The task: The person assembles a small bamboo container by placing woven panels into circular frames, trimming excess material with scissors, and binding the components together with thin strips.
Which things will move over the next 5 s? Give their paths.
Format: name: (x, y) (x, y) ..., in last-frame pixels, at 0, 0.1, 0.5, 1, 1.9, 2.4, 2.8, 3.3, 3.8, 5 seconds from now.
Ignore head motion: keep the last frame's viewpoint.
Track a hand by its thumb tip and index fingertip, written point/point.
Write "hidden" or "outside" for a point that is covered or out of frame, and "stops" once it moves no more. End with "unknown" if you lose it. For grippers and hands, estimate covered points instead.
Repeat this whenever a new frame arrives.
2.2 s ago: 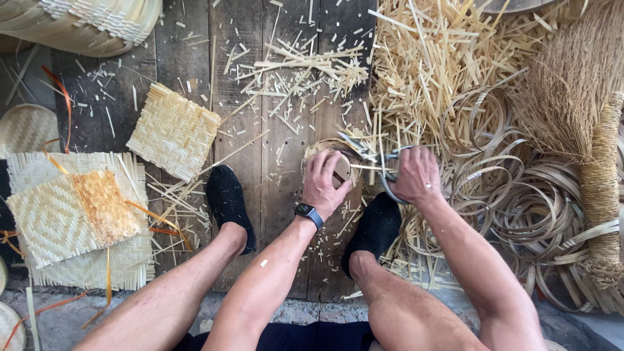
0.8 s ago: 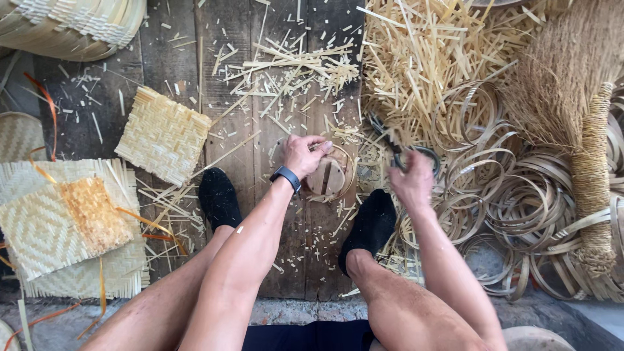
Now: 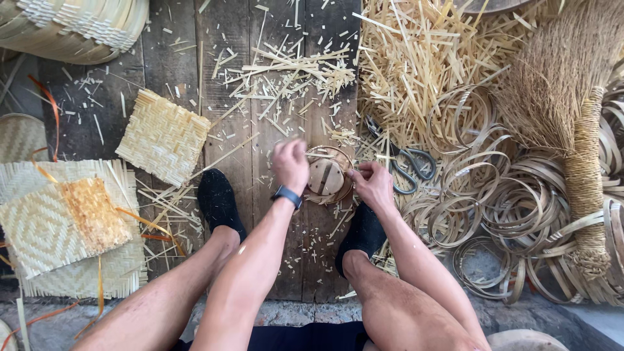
round wooden mold with handle: (326, 176) (324, 175) (326, 174) (328, 156) (353, 163) (350, 171) (346, 163) (332, 170) (328, 189) (324, 173)
small round woven bamboo tray: (328, 175) (325, 173) (327, 174) (328, 157) (346, 158) (322, 160) (293, 168) (268, 150) (256, 135) (227, 32)
left hand: (307, 145)/(303, 145) (301, 160)/(295, 159) (305, 164)/(297, 162) (315, 175)/(319, 173) (336, 144)/(338, 137) (309, 134)/(315, 147) (264, 147)/(270, 155) (285, 138)/(272, 128) (287, 143)/(279, 132) (206, 144)/(165, 112)
right hand: (352, 171)/(360, 168) (351, 174)/(357, 172) (353, 173)/(355, 173) (344, 174)/(343, 180) (340, 173)/(365, 162) (355, 176)/(362, 159) (353, 177)/(356, 153) (358, 187)/(350, 175) (344, 185)/(356, 193) (343, 175)/(340, 177)

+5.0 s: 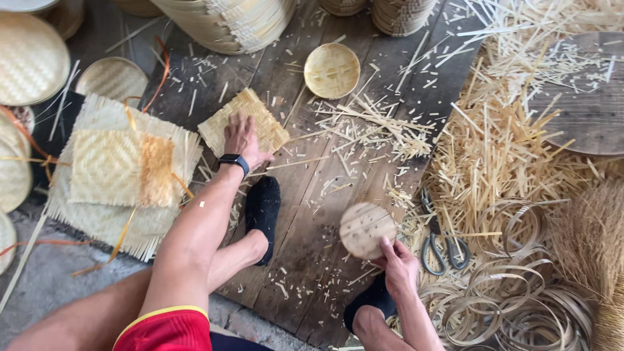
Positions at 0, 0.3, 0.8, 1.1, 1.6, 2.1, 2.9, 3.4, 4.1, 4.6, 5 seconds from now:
square woven bamboo panel: (244, 130) (237, 133) (228, 124) (343, 184) (363, 224) (376, 224) (372, 222) (375, 226) (386, 227) stops
bunch of small bamboo rings: hidden hidden hidden hidden hidden hidden hidden (478, 328) (466, 326) (482, 330) (463, 323)
left hand: (270, 157)/(250, 115) (259, 157)/(237, 130) (212, 133)/(205, 134) (309, 184)/(310, 177) (339, 221)/(334, 214) (348, 226)/(340, 226) (342, 220)/(333, 213) (340, 219)/(332, 212) (344, 217)/(324, 194) (337, 201)/(315, 175) (340, 202)/(322, 176)
right hand: (384, 240)/(378, 239) (376, 240)/(368, 241) (375, 240)/(367, 242) (408, 235)/(397, 231) (387, 235)/(393, 235) (360, 253)/(366, 232) (360, 251)/(369, 230) (459, 277)/(478, 275) (485, 326)/(484, 324) (480, 341)/(480, 345) (469, 291)/(490, 300)

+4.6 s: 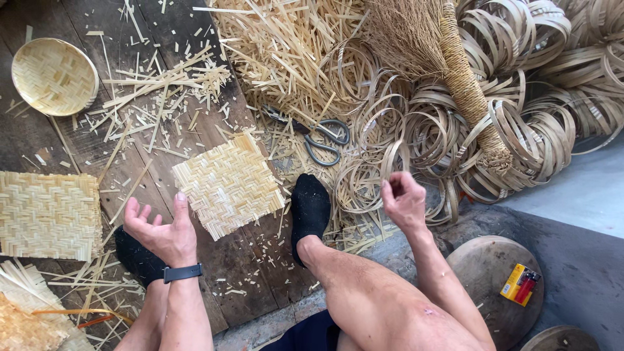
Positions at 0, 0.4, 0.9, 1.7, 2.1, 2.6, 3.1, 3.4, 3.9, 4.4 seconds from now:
single bamboo ring: hidden hidden hidden hidden hidden hidden hidden (404, 142) (342, 163) (287, 231)
bamboo rings tied with white string: (380, 122) (380, 122) (391, 127) (379, 85) stops
bunch of small bamboo rings: (375, 175) (361, 184) (361, 184) (361, 184) (378, 177) (379, 167) (359, 161) (346, 168) (346, 175) (346, 175)
left hand: (182, 198)/(133, 200) (182, 197)/(138, 195) (179, 195)/(138, 190) (203, 192)/(169, 184) (224, 194)/(200, 184) (361, 201)/(360, 183) (344, 187)/(347, 178) (335, 184)/(315, 161) (305, 173)/(316, 166) (243, 168)/(278, 202)
right hand: (384, 182)/(387, 183) (355, 151)/(374, 142) (374, 157)/(376, 148) (361, 143)/(374, 150) (349, 174)/(352, 176) (367, 189)/(364, 180) (375, 180)/(368, 164) (387, 164)/(383, 160) (379, 153)/(380, 140) (276, 210)/(262, 196)

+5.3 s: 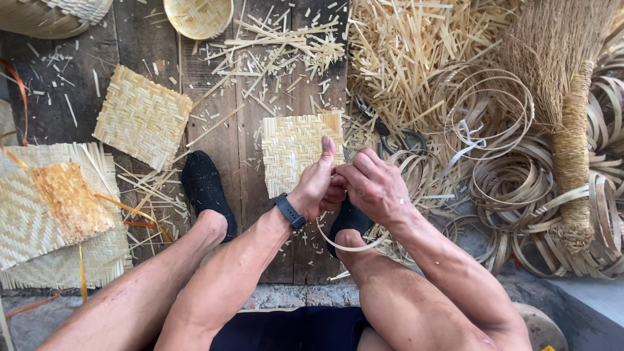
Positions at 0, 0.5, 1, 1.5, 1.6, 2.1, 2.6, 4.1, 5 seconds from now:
single bamboo ring: (353, 214) (336, 183) (321, 149) (337, 186) (337, 207) (321, 202) (298, 151) stops
left hand: (321, 137)/(327, 181) (310, 140)/(338, 154) (276, 137)/(285, 145) (282, 156)/(299, 167) (303, 154)/(313, 174) (290, 153)/(281, 167) (265, 140)/(262, 138) (271, 151)/(264, 144) (281, 126)/(278, 122)
right hand: (350, 181)/(339, 168) (366, 167)/(381, 148) (410, 194)/(418, 190) (390, 155)/(370, 172) (377, 165)/(363, 184) (335, 159)/(364, 185) (332, 144)/(338, 141) (329, 149)/(333, 143) (321, 142)/(330, 164)

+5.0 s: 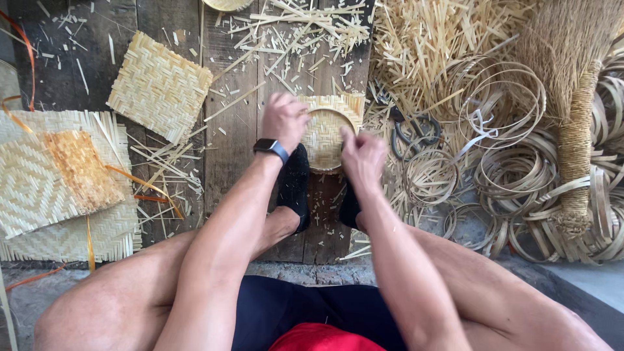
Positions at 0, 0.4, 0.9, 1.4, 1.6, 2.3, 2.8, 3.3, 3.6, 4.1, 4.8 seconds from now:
metal scissors: (403, 124) (403, 124) (403, 124) (403, 124) (403, 124) (403, 124) (403, 124) (398, 128) (400, 131) (415, 133) (386, 130)
round wooden mold with handle: hidden hidden hidden hidden hidden hidden hidden (317, 139) (321, 137) (330, 130) (340, 125)
square woven bamboo panel: (326, 133) (331, 132) (330, 133) (329, 136) (327, 137) (322, 139) (331, 136) (321, 142) (320, 135) (330, 128) (340, 122)
single bamboo ring: (326, 139) (329, 140) (328, 138) (328, 137) (327, 138) (321, 141) (331, 137) (319, 141) (320, 135) (329, 128) (340, 122)
left hand: (308, 113)/(306, 108) (332, 110)/(334, 108) (336, 103)/(330, 103) (335, 103)/(326, 109) (334, 104)/(324, 110) (301, 122)/(295, 127) (335, 122)/(327, 102) (314, 174)/(315, 166) (345, 151)/(309, 119) (343, 145)/(347, 105) (352, 142)/(337, 101)
right hand: (347, 130)/(353, 153) (325, 163)/(322, 177) (353, 120)/(357, 128) (349, 114)/(349, 118) (348, 108)/(348, 116) (309, 104)/(326, 111) (442, 86)/(452, 87) (403, 151)/(419, 132) (409, 161)/(428, 140) (401, 167)/(413, 163) (404, 138)/(413, 128)

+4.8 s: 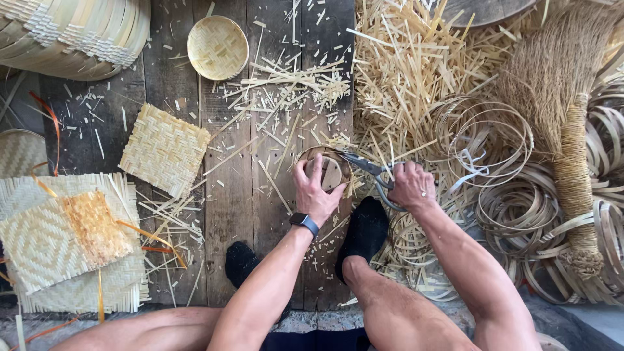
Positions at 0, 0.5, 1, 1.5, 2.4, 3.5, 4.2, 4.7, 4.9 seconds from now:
metal scissors: (375, 172) (377, 169) (369, 169) (365, 168) (369, 171) (374, 172) (381, 166) (397, 155) (393, 149)
left hand: (339, 188)/(318, 153) (343, 185)/(332, 154) (343, 185)/(326, 155) (337, 191)/(338, 163) (336, 192)/(328, 163) (335, 191)/(328, 164) (330, 192)/(333, 170) (318, 161)/(303, 144) (316, 157)/(312, 150)
right hand: (393, 180)/(402, 169) (382, 177)/(404, 166) (377, 179)/(398, 163) (377, 176)/(395, 164) (379, 174)/(396, 164) (383, 184)/(403, 174) (385, 178)/(404, 169) (392, 173)/(417, 171) (379, 172)/(397, 156)

